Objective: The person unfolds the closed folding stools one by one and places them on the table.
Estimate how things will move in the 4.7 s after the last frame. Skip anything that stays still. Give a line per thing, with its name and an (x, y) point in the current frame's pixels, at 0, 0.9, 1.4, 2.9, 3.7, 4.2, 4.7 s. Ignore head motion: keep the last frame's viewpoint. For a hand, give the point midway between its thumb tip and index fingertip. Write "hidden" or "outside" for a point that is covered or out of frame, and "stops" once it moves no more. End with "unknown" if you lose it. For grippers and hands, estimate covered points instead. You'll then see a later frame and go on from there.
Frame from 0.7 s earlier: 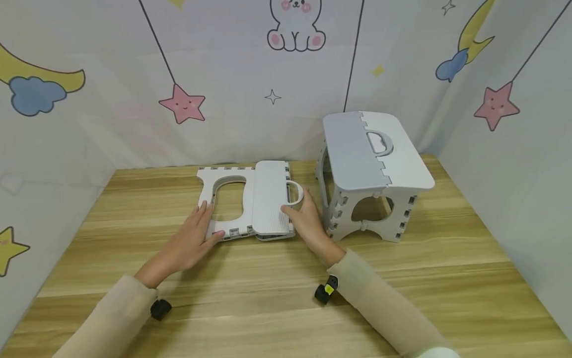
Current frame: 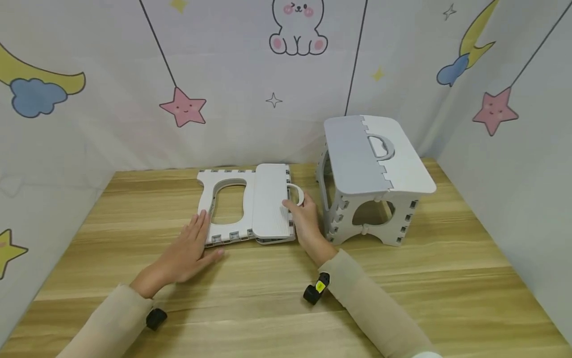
white and grey folding stool: (250, 204) (249, 201) (245, 194) (214, 181) (194, 178) (183, 178) (173, 176)
left hand: (214, 230) (211, 231) (204, 228) (182, 215) (172, 215) (163, 217) (162, 213)
right hand: (286, 194) (286, 187) (284, 175) (233, 137) (197, 126) (171, 119) (147, 117)

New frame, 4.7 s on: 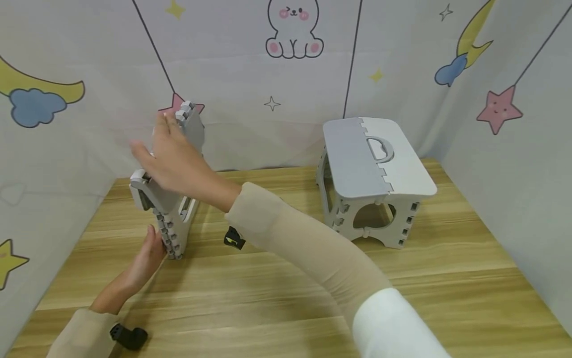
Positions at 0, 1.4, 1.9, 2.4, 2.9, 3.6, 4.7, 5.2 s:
white and grey folding stool: (173, 183) (157, 182) (157, 183) (157, 183) stops
left hand: (163, 219) (154, 220) (148, 213) (153, 218) stops
right hand: (146, 125) (105, 127) (104, 126) (106, 125) (126, 131) (168, 195) (162, 225) (166, 225)

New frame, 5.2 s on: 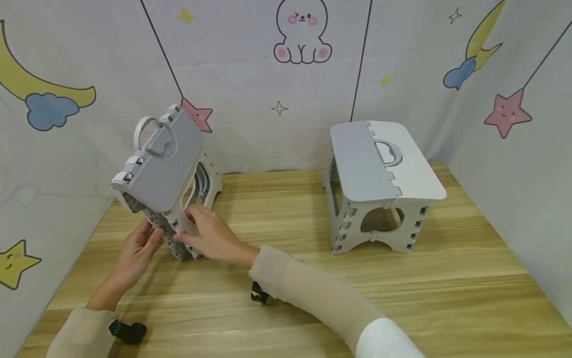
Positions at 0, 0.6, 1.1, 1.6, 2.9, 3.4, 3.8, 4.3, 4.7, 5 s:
white and grey folding stool: (170, 182) (174, 182) (177, 183) (182, 183) (189, 183) (193, 184) stops
right hand: (176, 227) (183, 226) (188, 225) (192, 226) (206, 225) (212, 224) (216, 225) (218, 224) (222, 224) (224, 224)

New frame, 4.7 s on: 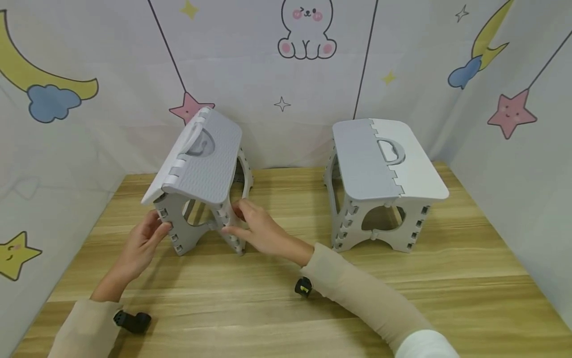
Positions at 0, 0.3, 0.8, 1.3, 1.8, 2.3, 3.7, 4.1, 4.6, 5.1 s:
left hand: (169, 215) (169, 215) (169, 215) (169, 216) (168, 216) (167, 216) (179, 154) (181, 154) (183, 157) (185, 160)
right hand: (222, 219) (224, 220) (227, 220) (229, 221) (230, 220) (230, 220) (205, 150) (205, 151) stops

